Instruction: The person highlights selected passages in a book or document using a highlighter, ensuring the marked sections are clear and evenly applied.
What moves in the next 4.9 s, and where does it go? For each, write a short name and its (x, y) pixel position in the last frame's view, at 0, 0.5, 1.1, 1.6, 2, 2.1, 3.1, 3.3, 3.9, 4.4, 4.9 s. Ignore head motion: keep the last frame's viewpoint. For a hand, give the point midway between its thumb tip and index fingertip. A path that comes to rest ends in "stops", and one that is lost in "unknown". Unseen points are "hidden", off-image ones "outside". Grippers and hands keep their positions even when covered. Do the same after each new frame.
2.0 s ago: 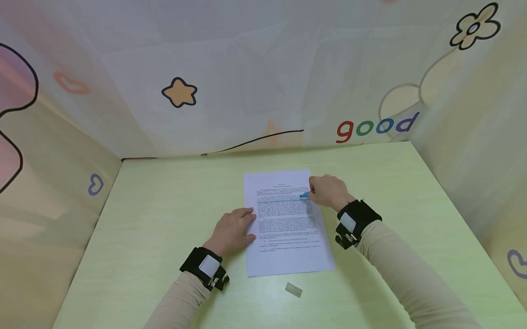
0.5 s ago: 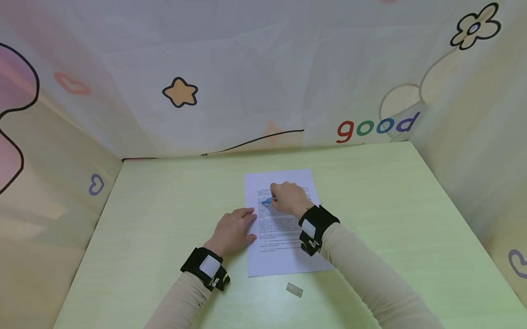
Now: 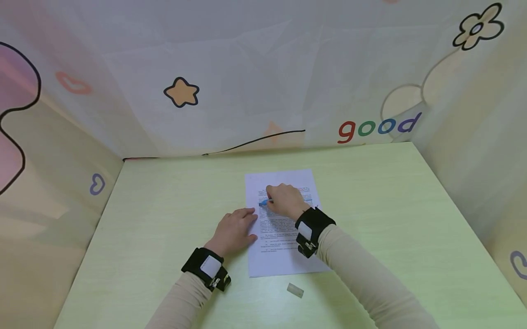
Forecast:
blue highlighter: (266, 202) (266, 202) (265, 202) (266, 202) (268, 203) (268, 202) (278, 201) (279, 201) (286, 201) (289, 201) (293, 201)
right hand: (273, 199) (273, 199) (272, 198) (273, 199) (276, 199) (276, 199) (285, 198) (287, 198) (294, 198) (296, 198) (300, 198)

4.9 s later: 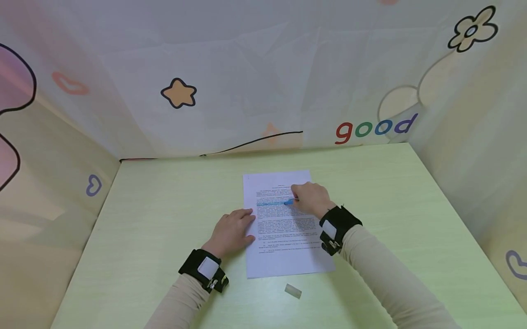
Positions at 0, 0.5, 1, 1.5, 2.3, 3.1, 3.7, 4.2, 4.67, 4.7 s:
blue highlighter: (291, 202) (294, 201) (299, 201) (303, 201) (312, 200) (317, 200) (317, 201) (314, 195) (319, 194) (319, 194)
right hand: (298, 198) (301, 198) (307, 198) (310, 198) (318, 197) (323, 197) (324, 197) (320, 193) stops

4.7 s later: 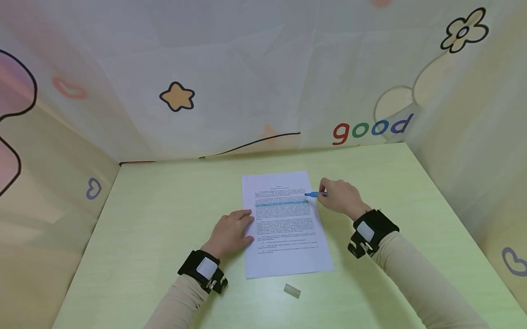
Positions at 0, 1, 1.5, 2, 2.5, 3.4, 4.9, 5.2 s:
left hand: (257, 223) (267, 233) (288, 252) (293, 258) (292, 259) (289, 255) (292, 252) (291, 251)

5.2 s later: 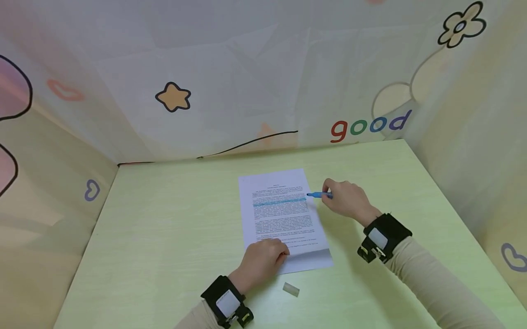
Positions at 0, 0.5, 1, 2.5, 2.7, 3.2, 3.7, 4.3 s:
blue highlighter: (320, 195) (324, 188) (328, 185) (320, 190) (320, 190) (316, 191) (306, 192) (284, 187)
top page of printed document: (282, 216) (280, 215) (266, 213) (209, 214) (205, 212) (198, 205) stops
left hand: (288, 249) (278, 243) (253, 234) (195, 251) (193, 250) (220, 238) (255, 237) (265, 232)
right hand: (324, 193) (329, 187) (332, 185) (324, 188) (324, 189) (319, 190) (311, 190) (291, 185)

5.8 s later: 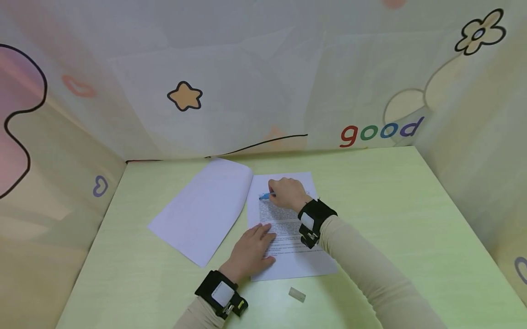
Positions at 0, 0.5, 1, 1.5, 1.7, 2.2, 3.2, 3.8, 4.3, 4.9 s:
blue highlighter: (268, 196) (269, 198) (270, 199) (270, 199) (269, 200) (273, 200) (279, 199) (284, 198) (289, 199) (294, 199)
right hand: (276, 193) (277, 195) (278, 195) (278, 195) (277, 195) (281, 196) (287, 196) (292, 195) (296, 195) (301, 195)

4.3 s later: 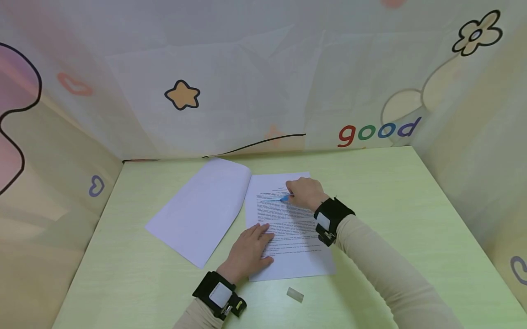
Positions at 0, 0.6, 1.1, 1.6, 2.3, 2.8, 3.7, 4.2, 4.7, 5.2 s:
blue highlighter: (287, 198) (292, 198) (295, 198) (299, 198) (307, 196) (312, 196) (314, 195) (298, 194) (282, 197) (269, 200)
right hand: (293, 194) (298, 194) (302, 194) (306, 194) (312, 193) (318, 193) (321, 192) (305, 191) (289, 194) (277, 196)

